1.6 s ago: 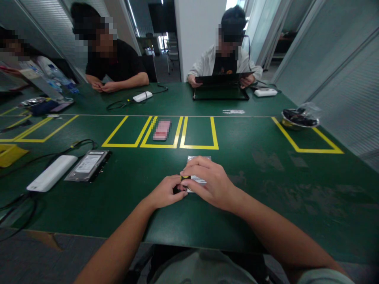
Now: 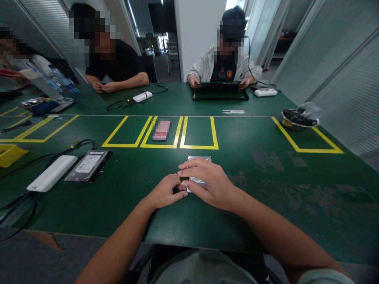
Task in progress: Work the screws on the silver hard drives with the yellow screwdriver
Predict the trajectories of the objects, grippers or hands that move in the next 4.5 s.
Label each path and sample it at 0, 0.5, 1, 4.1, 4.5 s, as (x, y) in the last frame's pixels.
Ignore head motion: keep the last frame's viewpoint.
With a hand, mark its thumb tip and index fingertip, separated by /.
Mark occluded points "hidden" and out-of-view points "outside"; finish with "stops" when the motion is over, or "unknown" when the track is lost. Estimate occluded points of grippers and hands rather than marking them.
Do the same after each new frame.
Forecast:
yellow and black screwdriver: (184, 181) (184, 182) (184, 181) (184, 189) (184, 189)
right hand: (186, 182)/(179, 178) (188, 178)/(181, 178) (186, 183)/(181, 181) (188, 189)/(179, 188) (189, 187)/(179, 187)

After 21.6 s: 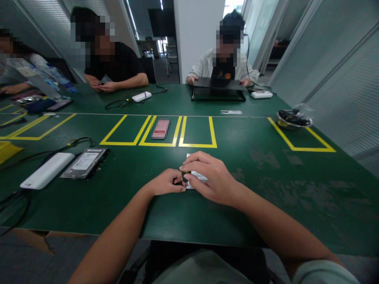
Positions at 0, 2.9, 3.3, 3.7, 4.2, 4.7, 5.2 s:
yellow and black screwdriver: (185, 177) (184, 174) (186, 173) (195, 164) (230, 152) (235, 155) (231, 159)
right hand: (190, 175)/(181, 174) (187, 179)/(177, 169) (189, 176)/(178, 167) (197, 169)/(188, 157) (231, 153)/(224, 144) (235, 157)/(235, 153) (230, 163)/(232, 161)

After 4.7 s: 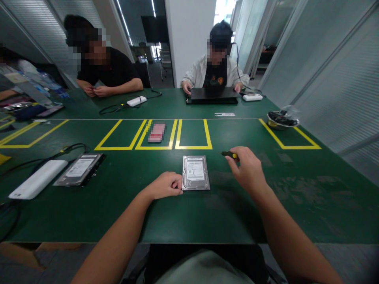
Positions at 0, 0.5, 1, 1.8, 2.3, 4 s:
yellow and black screwdriver: (229, 155) (226, 159) stops
left hand: (182, 193)/(178, 190) (181, 193)/(178, 190) (181, 193)/(178, 190) (182, 193)/(178, 190) (179, 188)/(177, 188) (114, 162)/(98, 166)
right hand: (229, 157)/(229, 153) (225, 163)/(227, 161) (226, 169)/(229, 167) (215, 171)/(217, 177) (215, 173)/(213, 176) (212, 176)/(210, 178)

